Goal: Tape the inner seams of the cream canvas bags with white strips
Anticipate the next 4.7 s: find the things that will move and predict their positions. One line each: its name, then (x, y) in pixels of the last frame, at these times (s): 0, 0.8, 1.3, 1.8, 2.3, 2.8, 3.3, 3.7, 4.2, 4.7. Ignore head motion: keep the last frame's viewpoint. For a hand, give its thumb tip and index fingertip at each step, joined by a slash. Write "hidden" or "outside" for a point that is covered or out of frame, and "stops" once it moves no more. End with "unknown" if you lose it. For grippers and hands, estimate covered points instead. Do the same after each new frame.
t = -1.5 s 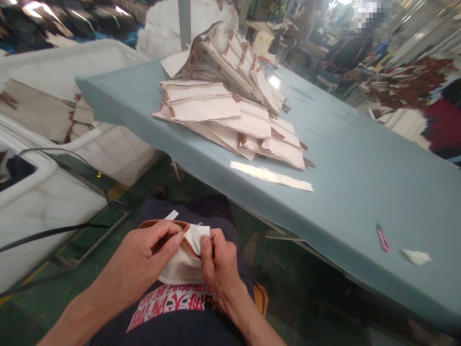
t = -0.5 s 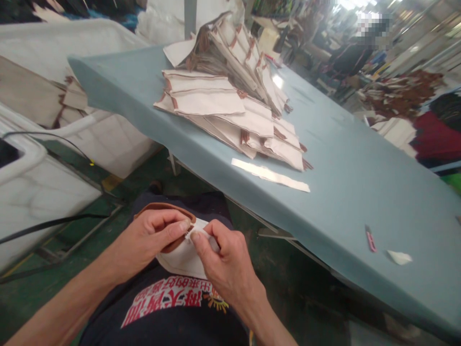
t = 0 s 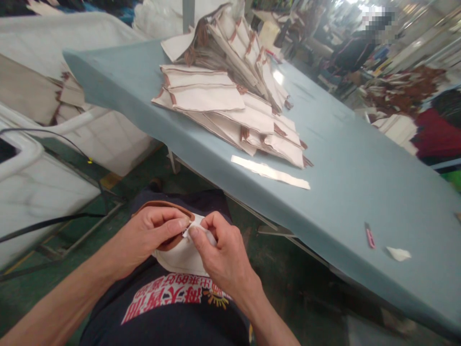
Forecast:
cream canvas bag with brown lining: (177, 244) (178, 244) (175, 244) (177, 245) (184, 247) (187, 249) (189, 249) (192, 246) stops
white fabric strip: (200, 230) (201, 229) (199, 230) (202, 228) (209, 234) (209, 233) (209, 234) (211, 232) (209, 245) (210, 247)
left hand: (196, 224)/(179, 242) (199, 225)/(186, 239) (195, 226)/(185, 238) (190, 221)/(190, 235) (194, 233)/(196, 239) (196, 231)/(197, 235) (193, 233)/(203, 234) (198, 223)/(206, 237) (204, 234)/(202, 237) (203, 235)/(205, 231)
right hand: (191, 229)/(200, 240) (192, 224)/(200, 238) (187, 223)/(199, 239) (189, 221)/(199, 232) (193, 223)/(199, 232) (195, 229)/(200, 235) (196, 228)/(201, 235) (201, 224)/(209, 232) (196, 230)/(210, 234) (199, 224)/(211, 231)

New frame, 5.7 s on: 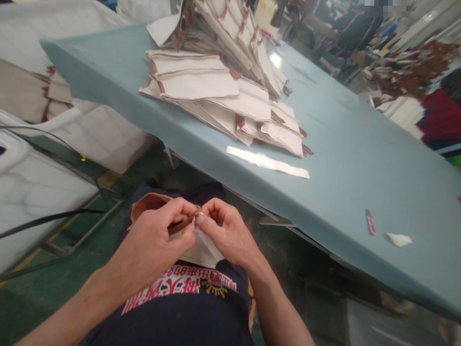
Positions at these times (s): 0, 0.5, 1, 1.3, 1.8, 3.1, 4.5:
left hand: (192, 224)/(198, 224) (198, 224)/(201, 221) (200, 226)/(202, 221) (202, 221)/(198, 220) (204, 220)/(199, 222) (196, 226)/(198, 224) (198, 217)/(196, 226)
right hand: (190, 217)/(202, 224) (186, 217)/(204, 223) (196, 218)/(204, 222) (185, 218)/(202, 221) (184, 218)/(202, 222) (182, 220)/(200, 224) (179, 224)/(198, 227)

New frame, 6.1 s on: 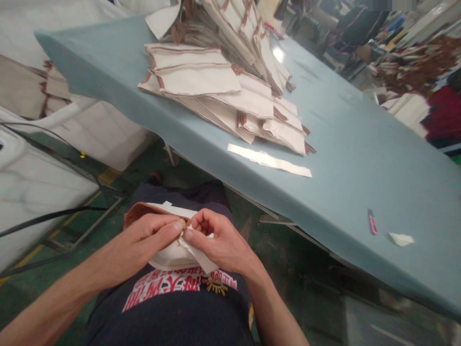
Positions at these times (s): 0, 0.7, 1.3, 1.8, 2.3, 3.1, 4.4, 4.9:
white fabric strip: (199, 256) (199, 253) (201, 254) (200, 255) (197, 251) (197, 250) (199, 247) (199, 246)
left hand: (185, 225)/(169, 251) (186, 234)/(177, 255) (188, 233)/(184, 257) (185, 232)/(177, 254) (185, 226)/(179, 246) (185, 226)/(181, 242) (190, 223)/(185, 237) (193, 223)/(187, 231)
right hand: (169, 236)/(189, 236) (174, 237)/(191, 236) (175, 233)/(190, 235) (173, 234)/(190, 236) (174, 223)/(188, 233) (177, 221)/(190, 232) (184, 220)/(188, 230) (185, 217)/(188, 230)

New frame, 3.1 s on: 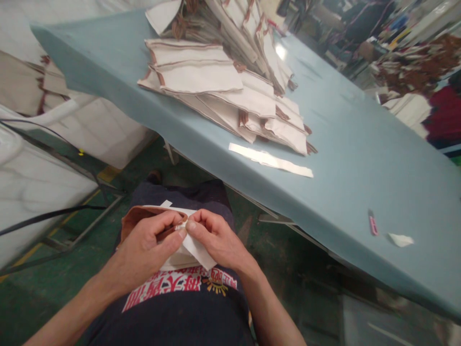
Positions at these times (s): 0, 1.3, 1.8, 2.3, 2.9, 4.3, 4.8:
left hand: (185, 227)/(182, 242) (191, 224)/(186, 238) (194, 224)/(188, 232) (194, 220)/(185, 228) (192, 219)/(183, 230) (197, 225)/(188, 232) (199, 224)/(189, 232)
right hand: (178, 222)/(191, 233) (185, 221)/(189, 231) (186, 218)/(189, 230) (184, 216)/(185, 228) (183, 217)/(185, 229) (188, 220)/(190, 233) (188, 220)/(190, 233)

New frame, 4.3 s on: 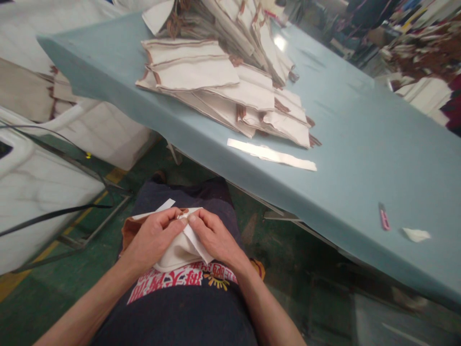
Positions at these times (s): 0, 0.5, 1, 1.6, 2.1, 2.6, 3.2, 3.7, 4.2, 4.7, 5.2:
cream canvas bag with brown lining: (171, 242) (172, 241) (171, 240) (169, 241) (170, 240) (166, 239) (162, 226) (158, 227) (158, 226) (159, 223) (164, 230)
white fabric strip: (197, 243) (197, 243) (196, 241) (194, 240) (194, 246) (188, 253) (187, 254) (180, 252) (184, 253) (182, 250) (171, 251)
left hand: (194, 220)/(187, 227) (197, 219)/(188, 228) (194, 218)/(189, 225) (193, 215)/(186, 224) (189, 226)/(179, 239) (168, 230)/(171, 237) (180, 237)/(177, 260) (175, 228)/(171, 261) (176, 231)/(180, 254) (172, 226)/(173, 244) (163, 218)/(162, 236)
right hand: (186, 215)/(189, 229) (187, 215)/(189, 229) (186, 215)/(189, 228) (183, 213)/(186, 226) (180, 219)/(187, 231) (182, 233)/(189, 242) (177, 238)/(185, 241) (167, 239)/(185, 240) (161, 236)/(188, 237) (170, 223)/(180, 232) (174, 215)/(177, 215)

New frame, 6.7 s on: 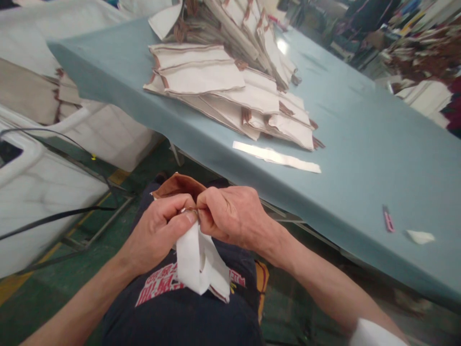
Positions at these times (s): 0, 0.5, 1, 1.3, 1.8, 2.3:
cream canvas bag with brown lining: (196, 236) (196, 238) (194, 240) (186, 237) (179, 240) (176, 242)
white fabric strip: (189, 257) (188, 264) (189, 265) (189, 270) (186, 281) (188, 278)
left hand: (197, 212)/(184, 231) (198, 220)/(177, 239) (191, 228)/(188, 246) (185, 214)/(166, 251) (178, 243)/(171, 263) (191, 234)/(169, 257)
right hand: (194, 206)/(200, 215) (201, 213)/(204, 221) (199, 222)/(201, 230) (191, 239)/(201, 240) (185, 244)/(200, 252) (184, 239)/(199, 249)

